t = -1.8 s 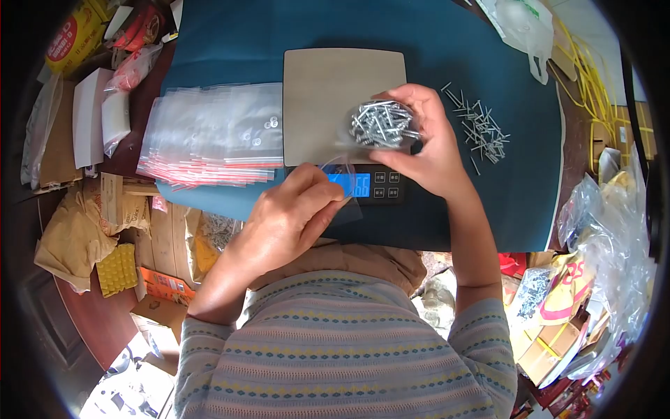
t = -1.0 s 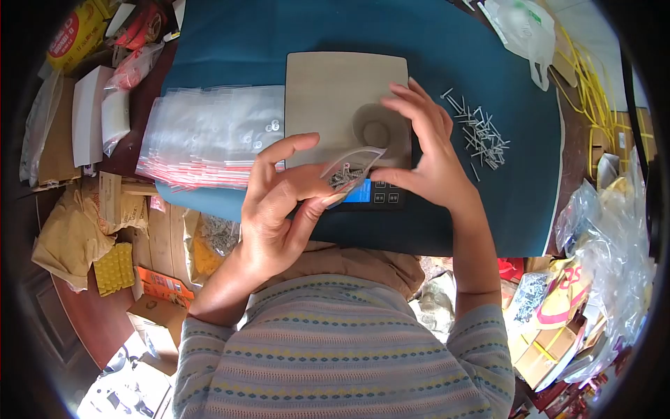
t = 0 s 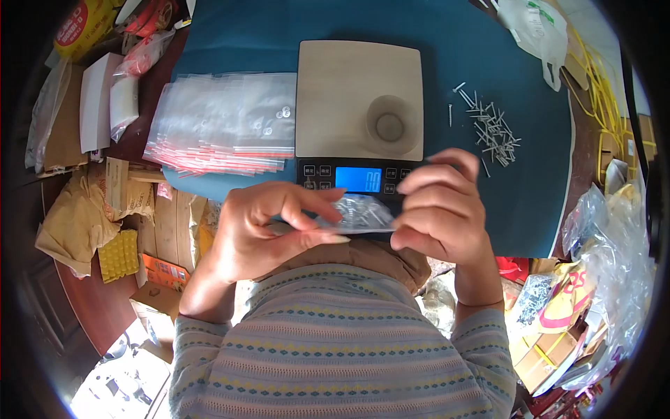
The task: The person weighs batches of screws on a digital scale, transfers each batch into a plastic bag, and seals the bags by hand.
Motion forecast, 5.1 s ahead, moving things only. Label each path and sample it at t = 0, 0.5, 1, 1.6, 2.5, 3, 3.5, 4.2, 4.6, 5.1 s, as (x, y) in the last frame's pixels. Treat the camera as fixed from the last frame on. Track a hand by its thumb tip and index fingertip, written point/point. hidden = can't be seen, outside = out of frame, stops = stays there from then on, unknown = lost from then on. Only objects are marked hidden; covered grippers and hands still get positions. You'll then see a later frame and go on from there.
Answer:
clear zip bag: (356, 215) (220, 237) hidden hidden hidden hidden hidden hidden hidden hidden
batch of silver screws: (493, 132) (493, 132) (477, 112) (513, 110) (392, 124) stops
left hand: (327, 236)/(311, 235) (208, 238)/(202, 234) (218, 219)/(208, 220) (224, 219)/(217, 218) (267, 220)/(260, 215) (267, 213)/(261, 207) (265, 215)/(258, 210) (269, 210)/(264, 206) (281, 208)/(275, 202) (279, 208)/(274, 204)
right hand: (379, 248)/(407, 225) (471, 157)/(512, 119) (461, 104)/(467, 96) (508, 77)/(507, 74) (385, 121)/(391, 120) (473, 131)/(492, 123) (480, 124)/(488, 126) (441, 133)/(446, 121) (426, 149)/(434, 144) (454, 108)/(458, 103)

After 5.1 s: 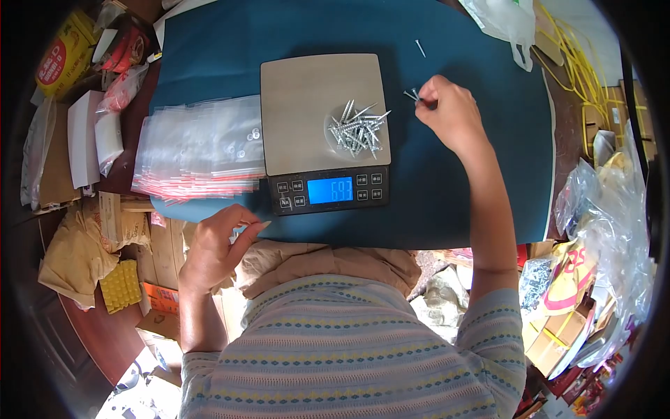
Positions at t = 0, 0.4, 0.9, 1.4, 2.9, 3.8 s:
clear zip bag: hidden hidden hidden (232, 154) (294, 227) (371, 279)
small pinch of silver screws: (415, 96) (420, 45) (359, 121) hidden hidden hidden
left hand: (258, 226)/(253, 222) (255, 226)/(249, 222) (245, 196)/(246, 180) (219, 177)/(220, 169) (300, 242)/(287, 229) (355, 297)/(355, 283)
right hand: (420, 106)/(424, 100) (419, 54)/(428, 50) (354, 127)/(363, 110) (453, 106)/(447, 93) (385, 99)/(384, 91) (375, 282)/(393, 270)

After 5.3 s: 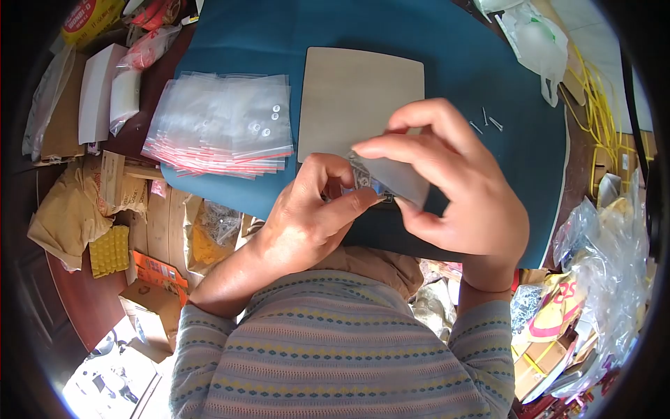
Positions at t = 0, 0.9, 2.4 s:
small clear plastic cup: (398, 176) (384, 119) (384, 119)
clear zip bag: (362, 182) (315, 240) hidden
batch of silver screws: (365, 180) (321, 240) hidden
left hand: (352, 204)/(375, 194) (331, 248)/(328, 231) (222, 230)/(221, 225)
right hand: (412, 199)/(372, 151) (340, 241)/(347, 233) (470, 189)/(506, 170)

